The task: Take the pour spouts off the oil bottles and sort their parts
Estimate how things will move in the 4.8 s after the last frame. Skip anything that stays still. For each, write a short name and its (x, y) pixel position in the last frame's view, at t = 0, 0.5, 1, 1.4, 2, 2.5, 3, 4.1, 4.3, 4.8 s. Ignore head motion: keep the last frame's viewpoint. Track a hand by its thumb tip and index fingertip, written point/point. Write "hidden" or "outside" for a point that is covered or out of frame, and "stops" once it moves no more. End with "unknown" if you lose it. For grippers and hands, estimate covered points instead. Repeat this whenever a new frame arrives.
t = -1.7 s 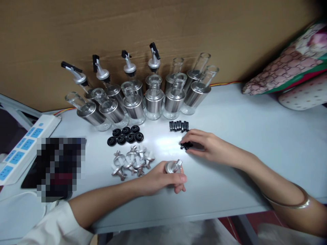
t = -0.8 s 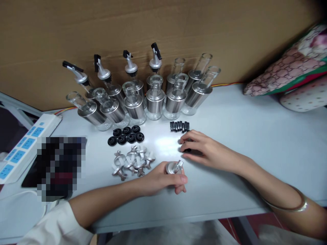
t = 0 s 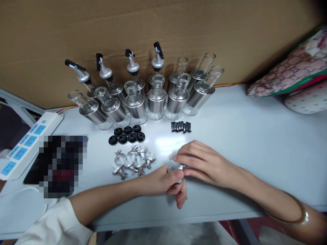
silver pour spout body: (178, 170) (179, 163) (180, 163) (180, 160) (181, 161) (184, 160) (192, 166) (191, 163) (193, 165) (192, 174)
black ribbed rubber stopper: hidden (174, 167) (174, 163) (173, 159) (175, 162) (176, 161) (185, 167) (179, 162) (182, 164) (182, 173)
left hand: (182, 167)/(168, 192) (170, 148)/(175, 181) (172, 161)/(179, 178) (174, 154)/(172, 178) (174, 150)/(180, 176) (178, 152)/(176, 172) (192, 166)/(182, 178) (182, 170)/(181, 165) (181, 171)/(181, 162) (187, 181)/(175, 169)
right hand: (184, 174)/(174, 162) (186, 161)/(181, 161) (186, 163)/(183, 161) (185, 163)/(182, 162) (188, 160)/(180, 157) (189, 160)/(184, 156) (200, 166)/(198, 160) (199, 161)/(188, 158) (197, 167)/(192, 162) (195, 173)/(211, 194)

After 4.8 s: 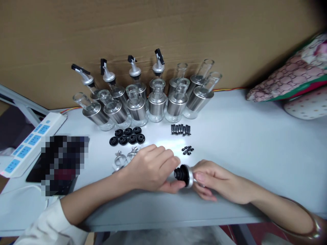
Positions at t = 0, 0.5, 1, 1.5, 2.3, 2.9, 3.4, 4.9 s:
silver pour spout body: (190, 176) (186, 177) (187, 183) (185, 176) (187, 174) (195, 179) (193, 178) (153, 188)
black ribbed rubber stopper: (180, 174) (181, 175) (182, 183) (180, 174) (178, 172) (165, 165) (147, 128) (144, 132)
left hand: (184, 183)/(174, 170) (179, 175)/(176, 170) (185, 186)/(168, 175) (177, 169)/(166, 171) (176, 166)/(164, 172) (166, 158)/(151, 163) (142, 128)/(146, 126) (150, 201)/(132, 157)
right hand: (192, 175)/(208, 196) (189, 176)/(205, 201) (189, 183)/(195, 201) (186, 180)/(193, 191) (190, 178)/(187, 173) (205, 178)/(188, 167) (202, 178)/(185, 167) (155, 200)/(142, 158)

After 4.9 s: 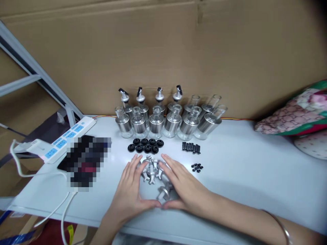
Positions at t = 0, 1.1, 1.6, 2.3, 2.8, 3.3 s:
silver pour spout body: (165, 193) (155, 185) stops
glass oil bottle with steel sleeve: (174, 109) (174, 109) (190, 73) (189, 131) (190, 199) (181, 198)
silver pour spout with black stopper: (177, 96) (176, 95) (225, 38) (212, 107) (202, 159) (186, 158)
black spout lever: (180, 90) (178, 88) (253, 11) (231, 93) (207, 143) (184, 146)
right hand: (164, 209)/(156, 165) (175, 93)/(178, 83) (240, 11)/(233, 19) (221, 91)/(215, 95) (202, 140)/(197, 150) (170, 162)/(178, 158)

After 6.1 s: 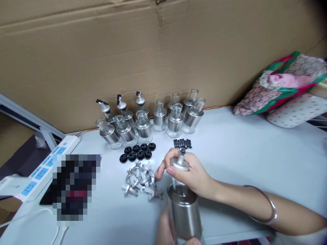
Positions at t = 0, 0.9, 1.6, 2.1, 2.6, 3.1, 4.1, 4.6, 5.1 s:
glass oil bottle with steel sleeve: (184, 213) (186, 215) (168, 126) (160, 107) stops
silver pour spout with black stopper: (180, 163) (207, 171) (191, 115) (167, 113) (181, 124) (180, 178) (178, 193) (181, 206) (174, 200)
black spout lever: (182, 152) (208, 167) (188, 112) (164, 111) (180, 120) (181, 171) (181, 187) (180, 190) (175, 195)
right hand: (163, 169)/(168, 170) (195, 183)/(181, 181) (171, 119)/(175, 116) (160, 117)/(158, 112) (168, 124)/(170, 121) (176, 172)/(172, 170) (181, 199)/(172, 178) (182, 198)/(179, 196) (185, 209)/(187, 215)

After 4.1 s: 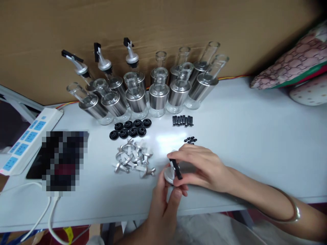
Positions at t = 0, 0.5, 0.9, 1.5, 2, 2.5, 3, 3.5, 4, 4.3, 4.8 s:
silver pour spout with black stopper: (172, 175) (174, 188) (167, 182) (171, 197) (173, 196) (190, 209) (183, 201) stops
black spout lever: (176, 169) (175, 171) (168, 175) (173, 181) (179, 182) (187, 169) (200, 122) (196, 123) (190, 123) stops
small black spout cap: hidden hidden hidden hidden hidden (191, 188) (181, 180) stops
left hand: (176, 185)/(178, 173) (172, 197)/(184, 197) (178, 194)/(182, 175) (182, 203)/(175, 194) (189, 204)/(177, 198) (210, 231)/(189, 208) (194, 221)/(186, 201) stops
right hand: (175, 184)/(168, 160) (177, 182)/(173, 179) (179, 193)/(180, 196) (172, 191)/(173, 175) (175, 211)/(172, 175) (189, 154)/(194, 170) (201, 117)/(206, 121) (193, 127)/(194, 125) (184, 126)/(187, 125) (185, 125)/(186, 126) (183, 125)/(184, 124)

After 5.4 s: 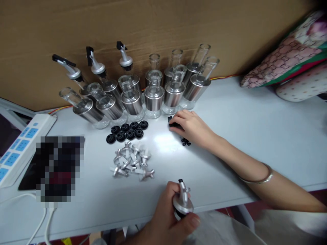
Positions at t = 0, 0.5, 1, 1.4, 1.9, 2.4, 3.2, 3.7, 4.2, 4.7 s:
silver pour spout with black stopper: (183, 202) (179, 199) (174, 196) (174, 184) (176, 186) stops
small black spout cap: (181, 181) (178, 178) (176, 174) (175, 166) (185, 142) (200, 128) (195, 141) (191, 141) stops
left hand: (194, 220)/(186, 201) (187, 209)/(182, 197) (165, 199)/(176, 194) (173, 191)/(182, 184) (174, 195)/(180, 184) (173, 194)/(180, 183) (177, 194)/(181, 184) (174, 194)/(180, 184) (175, 194)/(181, 183) (177, 194)/(183, 183)
right hand: (171, 127)/(170, 126) (174, 139)/(172, 140) (174, 176)/(174, 182) (172, 166)/(185, 175) (185, 143)/(187, 147) (198, 131)/(198, 132) (197, 144)/(195, 138) (191, 143)/(184, 134) (182, 145)/(180, 139) (185, 146)/(180, 143)

